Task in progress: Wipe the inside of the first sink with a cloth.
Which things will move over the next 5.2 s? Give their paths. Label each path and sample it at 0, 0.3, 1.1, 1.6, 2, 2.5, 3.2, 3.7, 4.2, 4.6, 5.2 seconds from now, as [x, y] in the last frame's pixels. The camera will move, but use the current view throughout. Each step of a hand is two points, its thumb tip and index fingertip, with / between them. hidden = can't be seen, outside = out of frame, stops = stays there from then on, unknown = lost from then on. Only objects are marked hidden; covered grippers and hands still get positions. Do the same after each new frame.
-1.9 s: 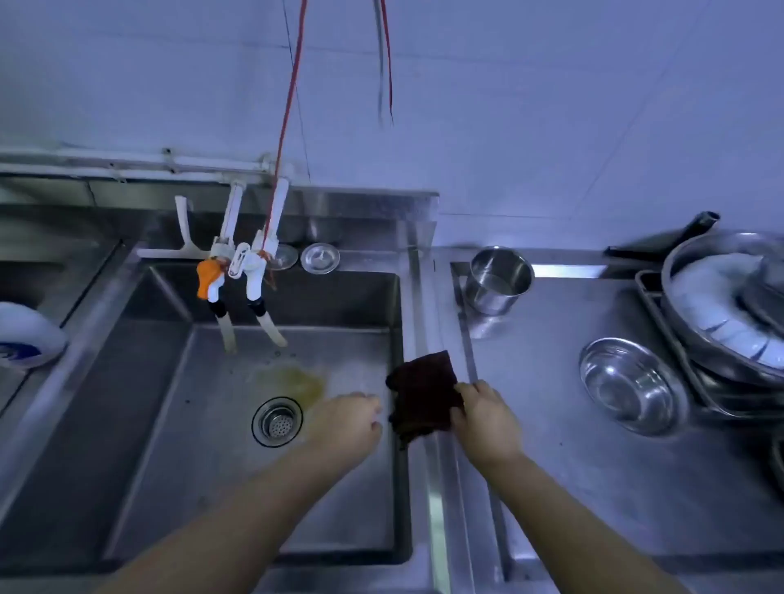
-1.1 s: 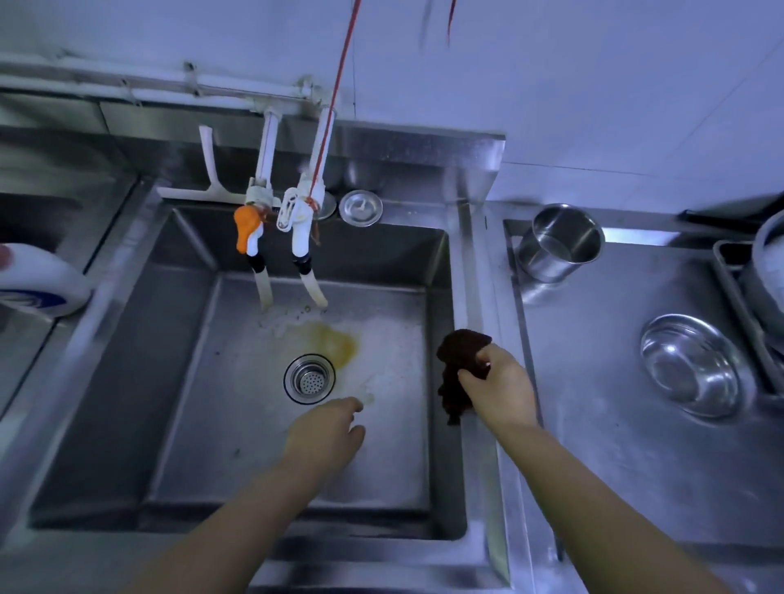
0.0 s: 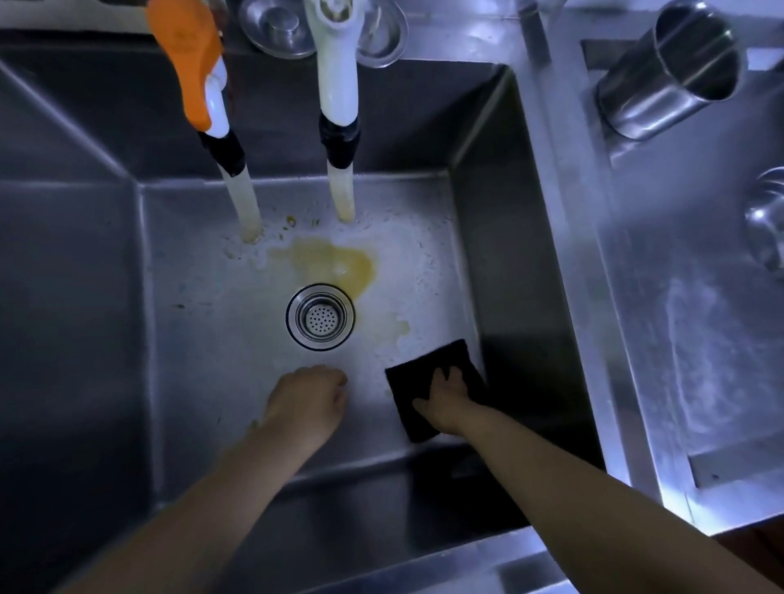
dark brown cloth: [434, 387] [446, 313] [444, 342] [423, 210] [412, 230] [415, 357] [374, 217] [343, 241] [383, 331] [403, 393] [371, 320]
left hand: [337, 385]/[339, 387] [331, 375]/[337, 368] [343, 356]/[363, 319] [346, 353]/[353, 338] [344, 363]/[363, 320] [335, 370]/[336, 323] [287, 397]/[241, 331] stops
right hand: [413, 397]/[438, 370] [404, 320]/[447, 298] [427, 346]/[451, 323] [404, 222]/[426, 191] [390, 248]/[393, 209] [385, 386]/[398, 337] [352, 241]/[358, 197] [350, 277]/[319, 243] [382, 370]/[354, 328] [383, 439]/[379, 383] [345, 354]/[351, 305]

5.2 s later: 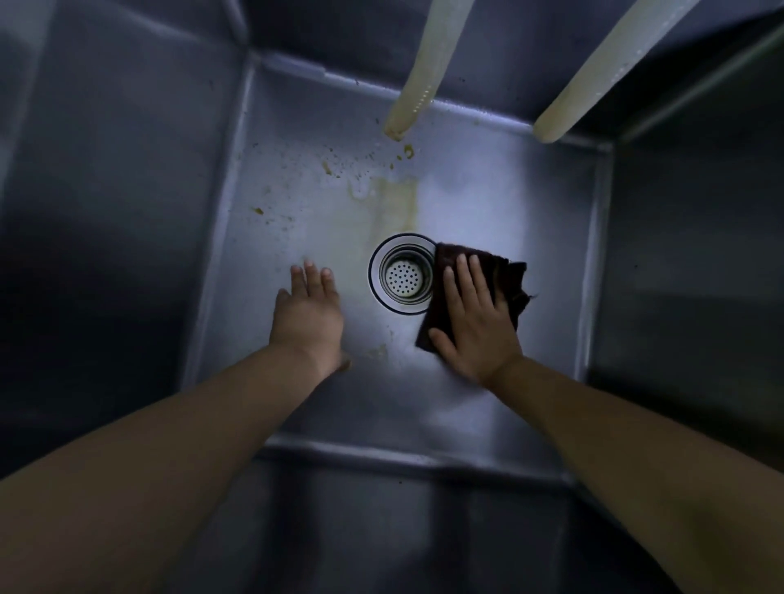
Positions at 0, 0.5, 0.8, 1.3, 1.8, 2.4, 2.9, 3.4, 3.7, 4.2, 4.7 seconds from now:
dark brown cloth: [473, 298] [446, 349] [352, 324] [370, 380] [373, 354] [441, 210] [411, 147] [396, 185] [526, 172] [370, 107] [269, 131]
left hand: [347, 357]/[322, 265] [238, 368]/[223, 331] [189, 328]/[198, 323] [215, 337]/[226, 313] [213, 321]/[226, 278] [240, 336]/[249, 278] [241, 333]/[255, 281] [215, 375]/[236, 311] [223, 371]/[239, 311] [224, 377]/[241, 329] [218, 344]/[233, 321]
right hand: [430, 327]/[452, 272] [402, 384]/[422, 325] [310, 364]/[333, 299] [347, 430]/[336, 360] [340, 399]/[339, 330] [401, 221]/[446, 178] [368, 151]/[416, 108] [360, 206]/[379, 154] [493, 151]/[542, 133] [319, 83]/[387, 84] [236, 158]/[234, 100]

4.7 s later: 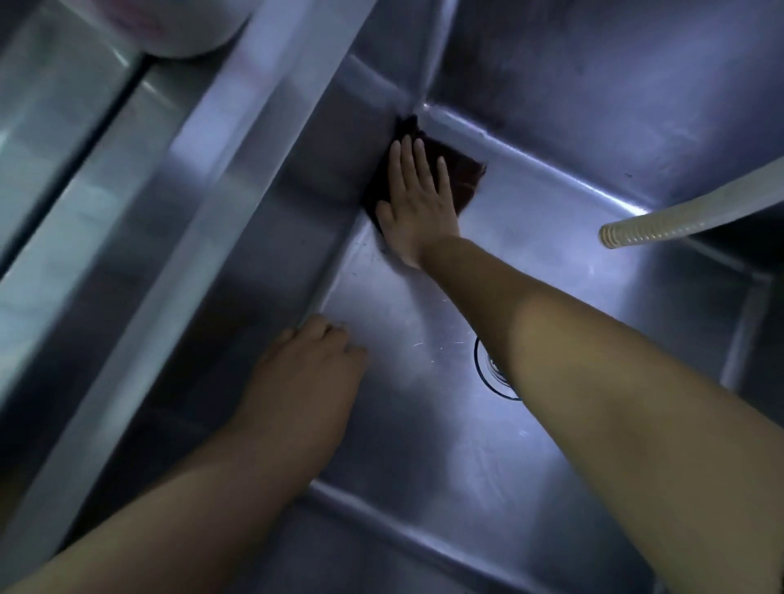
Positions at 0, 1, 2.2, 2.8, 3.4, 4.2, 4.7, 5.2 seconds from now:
dark brown cloth: [423, 181] [451, 153] [400, 155] [327, 354] [336, 448] [401, 392] [514, 230] [579, 434]
left hand: [334, 393]/[351, 371] [263, 360]/[295, 355] [264, 369]/[283, 371] [255, 379]/[270, 381] [242, 369]/[276, 362] [249, 362]/[249, 370] [274, 352]/[252, 362] [271, 370]/[255, 349]
right hand: [383, 200]/[399, 145] [406, 164]/[434, 114] [386, 135]/[412, 108] [261, 394]/[298, 329] [329, 498]/[289, 472] [382, 452]/[357, 402] [481, 264]/[480, 217] [531, 453]/[542, 406]

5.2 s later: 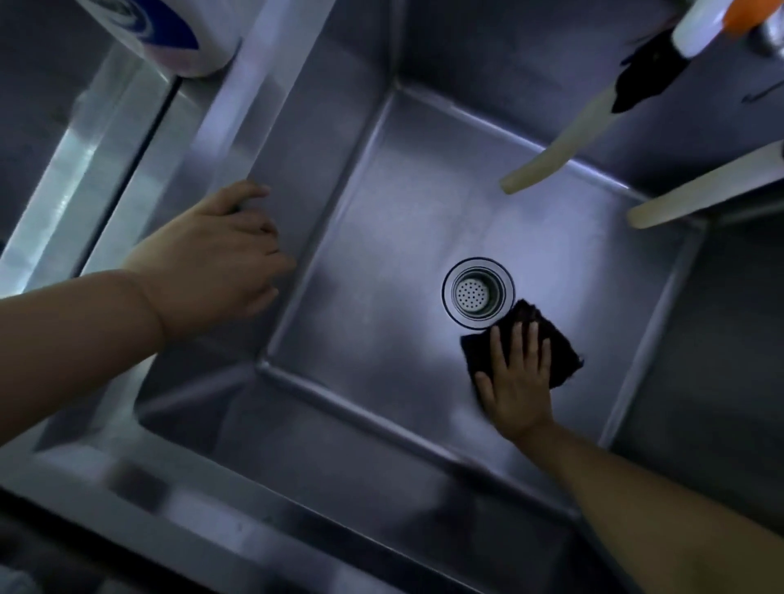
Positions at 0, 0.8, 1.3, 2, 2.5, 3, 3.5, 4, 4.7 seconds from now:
dark brown cloth: [521, 352] [394, 371] [518, 310] [510, 301] [501, 299] [500, 279] [505, 296] [515, 307] [553, 224]
left hand: [267, 279]/[257, 269] [246, 277]/[257, 262] [412, 324]/[446, 284] [416, 324]/[465, 279] [419, 323]/[467, 278] [417, 332]/[462, 283] [422, 332]/[467, 282] [422, 333]/[469, 284] [421, 335]/[463, 256]
right hand: [480, 366]/[496, 333] [376, 416]/[358, 377] [484, 315]/[492, 289] [486, 288]/[487, 294] [455, 306]/[455, 294] [464, 322]/[462, 285] [451, 306]/[465, 292] [478, 332]/[471, 304] [513, 221]/[537, 185]

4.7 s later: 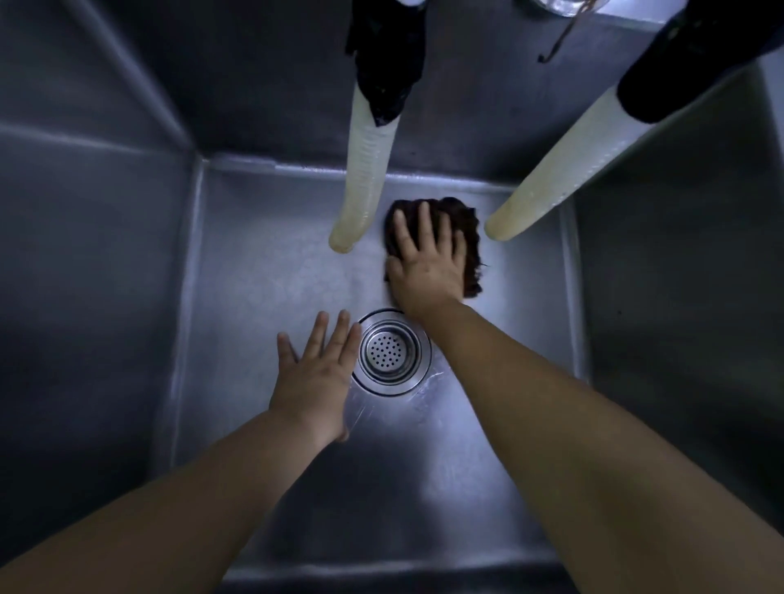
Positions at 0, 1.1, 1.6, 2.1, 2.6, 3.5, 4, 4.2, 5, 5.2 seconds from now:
dark brown cloth: [432, 245] [447, 173] [468, 174] [531, 229] [496, 455] [382, 265] [415, 461] [501, 397] [260, 270] [287, 228]
left hand: [345, 430]/[353, 319] [342, 426]/[352, 317] [347, 428]/[355, 318] [347, 433]/[353, 319] [348, 434]/[354, 320] [301, 446]/[262, 348] [241, 473]/[198, 386] [244, 465]/[197, 380] [219, 416]/[195, 348] [219, 428]/[201, 359]
right hand: [392, 257]/[399, 212] [427, 172]/[438, 151] [439, 146]/[487, 158] [529, 253]/[525, 206] [480, 527]/[477, 458] [348, 280]/[348, 234] [409, 504]/[374, 458] [472, 425]/[464, 373] [229, 303]/[219, 255] [257, 258]/[249, 213]

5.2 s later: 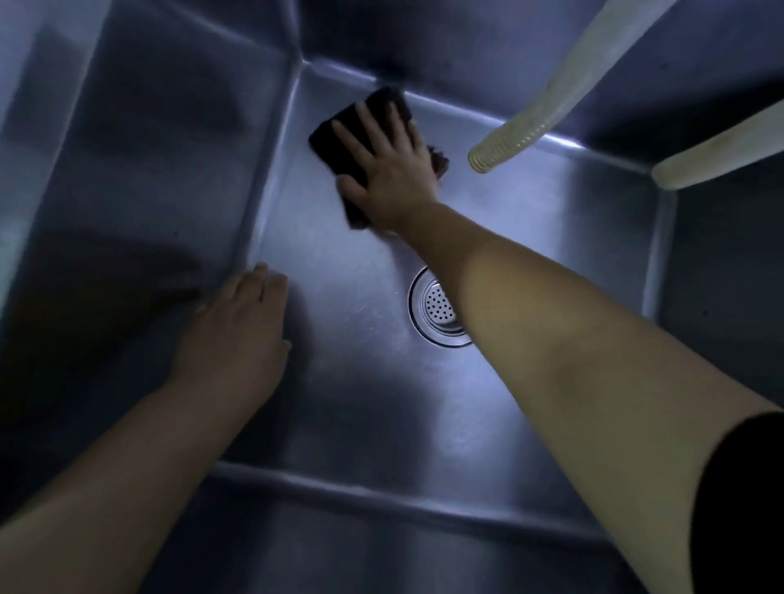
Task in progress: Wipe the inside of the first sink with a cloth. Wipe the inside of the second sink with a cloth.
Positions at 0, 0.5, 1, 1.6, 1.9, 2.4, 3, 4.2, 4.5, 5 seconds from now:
dark brown cloth: [377, 154] [611, 263] [502, 400] [321, 393] [467, 436] [619, 429] [540, 536] hidden outside outside
left hand: [287, 337]/[280, 265] [286, 339]/[280, 271] [299, 321]/[303, 269] [174, 484]/[200, 421] [266, 478]/[279, 424] [381, 462]/[376, 407] outside/[155, 555] unknown
right hand: [343, 179]/[341, 130] [572, 265]/[596, 226] [450, 407]/[479, 359] [302, 445]/[274, 382] [459, 505]/[440, 438] [619, 446]/[620, 392] [563, 576]/[532, 454] unknown

